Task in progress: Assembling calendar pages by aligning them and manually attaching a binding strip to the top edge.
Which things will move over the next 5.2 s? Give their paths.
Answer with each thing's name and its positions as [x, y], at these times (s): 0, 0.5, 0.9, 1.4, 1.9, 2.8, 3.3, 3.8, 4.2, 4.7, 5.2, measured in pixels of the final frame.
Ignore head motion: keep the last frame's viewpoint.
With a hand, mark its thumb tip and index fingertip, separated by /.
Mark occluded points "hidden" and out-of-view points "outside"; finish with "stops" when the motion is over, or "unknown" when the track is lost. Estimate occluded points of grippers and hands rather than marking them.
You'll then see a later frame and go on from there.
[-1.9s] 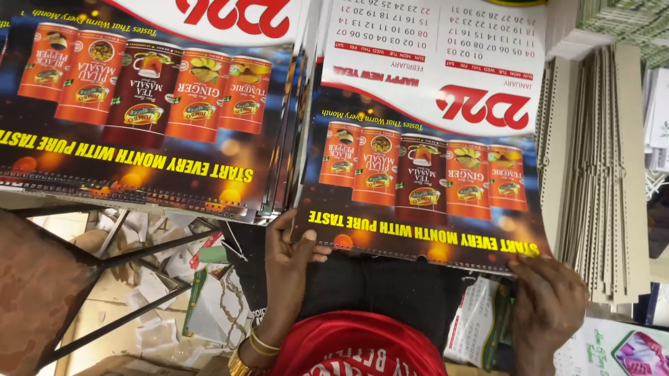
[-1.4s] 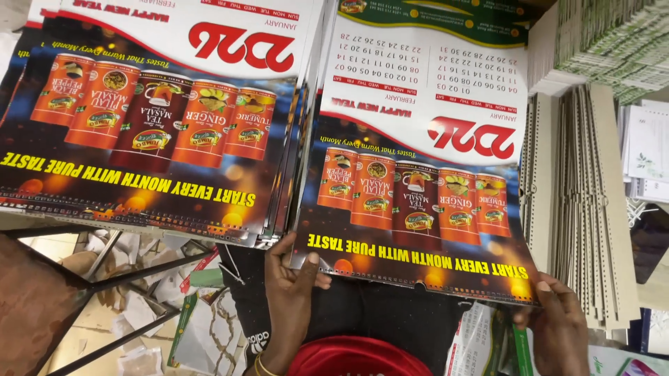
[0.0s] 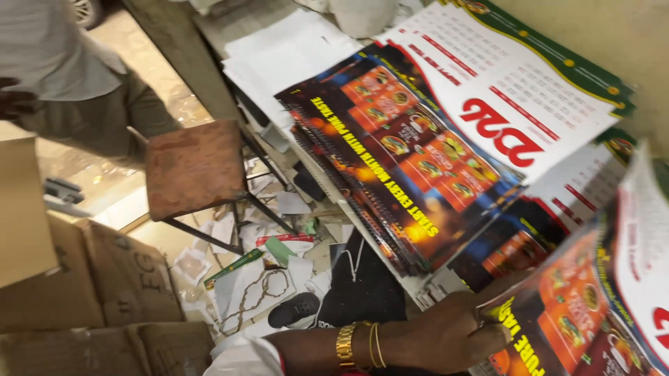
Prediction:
2026 spice advert calendar: [619, 292] [555, 138] [456, 121] [452, 114] stops
perforated cardboard strip: [450, 282] [450, 282] [450, 282] [450, 282] [450, 282] outside outside outside outside outside outside
white binding wire: hidden hidden outside outside outside outside [503, 342] [485, 339] [481, 334] [483, 335] [499, 347]
left hand: [502, 331]/[538, 268] [352, 129]/[347, 142] [314, 106]/[304, 101] [303, 100]/[278, 81] unknown

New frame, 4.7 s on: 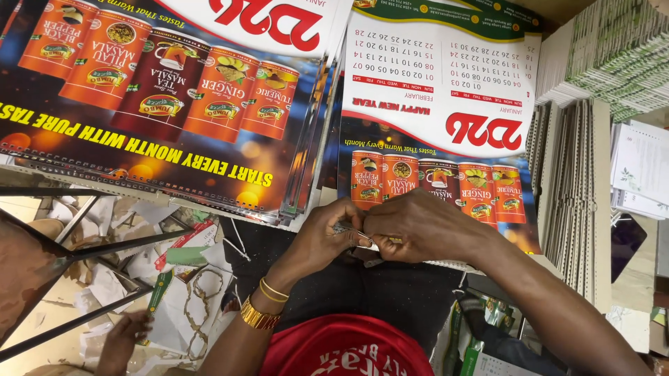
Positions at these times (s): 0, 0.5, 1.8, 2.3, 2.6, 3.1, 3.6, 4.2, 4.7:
perforated cardboard strip: [434, 245] [430, 247] [437, 243] [439, 231] [439, 243] [431, 235] [441, 230] [411, 236] [410, 239]
white binding wire: [364, 238] [381, 236] [350, 241] [453, 227] [422, 296] [410, 269] [408, 270] [404, 271] [579, 313]
left hand: [370, 238]/[359, 229] [363, 233]/[361, 231] [350, 229]/[352, 222] [339, 231]/[354, 226] [343, 227]/[360, 220] [380, 244]/[395, 226] [365, 226]/[390, 215] [389, 247]/[412, 235] [398, 239]/[406, 236]
right hand: [378, 238]/[379, 246] [434, 200]/[431, 205] [357, 246]/[355, 227] [619, 242]/[548, 220] [521, 286]/[502, 285] [424, 284]/[394, 273] [628, 307]/[616, 290] [407, 296]/[404, 287] [655, 347]/[598, 334]

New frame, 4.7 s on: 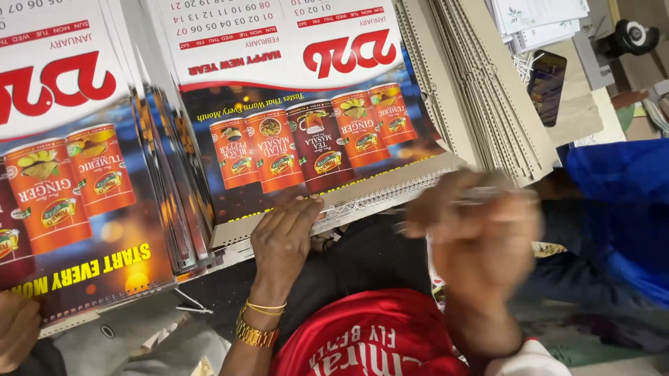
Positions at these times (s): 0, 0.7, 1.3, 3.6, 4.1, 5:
white binding wire: [470, 198] [509, 193] [645, 169] [405, 223] hidden hidden
small white wire hanger: [340, 211] [295, 210] [547, 42] hidden hidden hidden
left hand: [316, 210]/[321, 203] [279, 227]/[279, 222] [517, 44]/[531, 50] unknown
right hand: [520, 208]/[470, 224] [526, 171]/[527, 186] outside [401, 209]/[399, 208] [363, 265]/[339, 249] [363, 284]/[341, 270]

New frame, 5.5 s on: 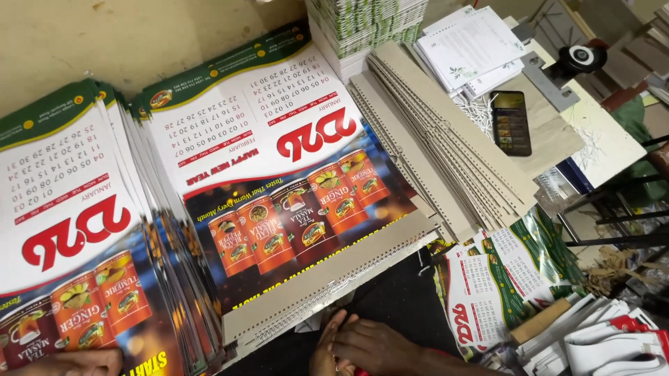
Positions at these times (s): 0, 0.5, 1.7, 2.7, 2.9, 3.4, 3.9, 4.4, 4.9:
perforated cardboard strip: [329, 272] [329, 272] [329, 272] [318, 263] [317, 263] [315, 260] [312, 260] [309, 260] [314, 255]
left hand: [332, 327]/[346, 312] [327, 324]/[338, 315] [342, 337]/[351, 320] [341, 264]/[335, 265] [337, 263]/[326, 268] [333, 257]/[320, 267] [326, 260]/[312, 273] [322, 258]/[308, 269] [306, 259]/[317, 253]
right hand: [341, 358]/[331, 351] [330, 359]/[333, 360] [351, 274]/[343, 269] [338, 256]/[334, 260] [338, 257]/[331, 263] [341, 249]/[331, 256] [342, 242]/[324, 257] [330, 253]/[329, 257] [334, 216]/[329, 225]

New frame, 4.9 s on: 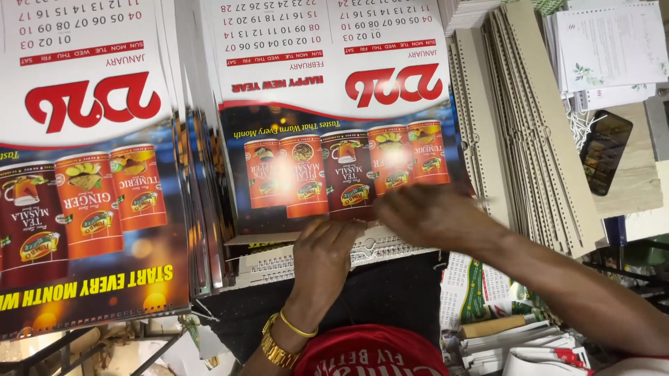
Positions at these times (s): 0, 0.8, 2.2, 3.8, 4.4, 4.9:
perforated cardboard strip: [350, 225] [361, 234] [350, 229] [350, 232] [347, 225] [344, 197]
white binding wire: hidden [383, 227] [432, 304] [441, 290] [443, 304] [446, 321]
left hand: [346, 229]/[363, 230] [364, 239]/[372, 219] [356, 237]/[375, 215] [409, 238]/[427, 224] [421, 238]/[434, 226] [447, 358]/outside
right hand: [397, 198]/[389, 207] [382, 239]/[383, 227] [436, 295]/[423, 296] [439, 310]/[455, 318] [646, 233]/[630, 221] [472, 256]/[496, 235]

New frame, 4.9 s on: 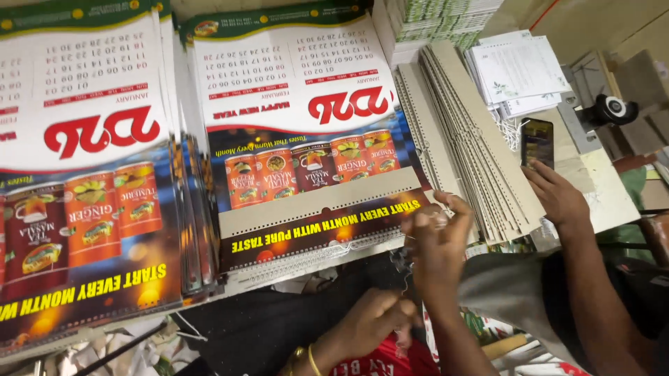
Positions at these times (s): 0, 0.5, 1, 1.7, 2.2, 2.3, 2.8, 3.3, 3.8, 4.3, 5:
perforated cardboard strip: [319, 202] [319, 202] [319, 202] [319, 202] [319, 202] [319, 202] [319, 202] [324, 198] [328, 228] [460, 156] hidden
white binding wire: [410, 274] [354, 324] [364, 304] hidden hidden hidden [314, 302] hidden hidden hidden hidden
left hand: [414, 303]/[417, 332] [345, 261]/[337, 287] [349, 262]/[341, 284] [358, 286]/[355, 279] [320, 270]/[335, 261] [311, 271]/[329, 268] [332, 298]/[321, 280] [304, 272]/[304, 262] [298, 261]/[296, 249] stops
right hand: [421, 214]/[440, 197] [339, 285]/[339, 290] [372, 273]/[355, 296] [348, 288]/[343, 279] [324, 307]/[312, 287] [327, 318]/[312, 294] [355, 244]/[356, 231] [341, 209]/[335, 176] [378, 240]/[365, 216] [458, 166]/[451, 142] [406, 181]/[403, 167]

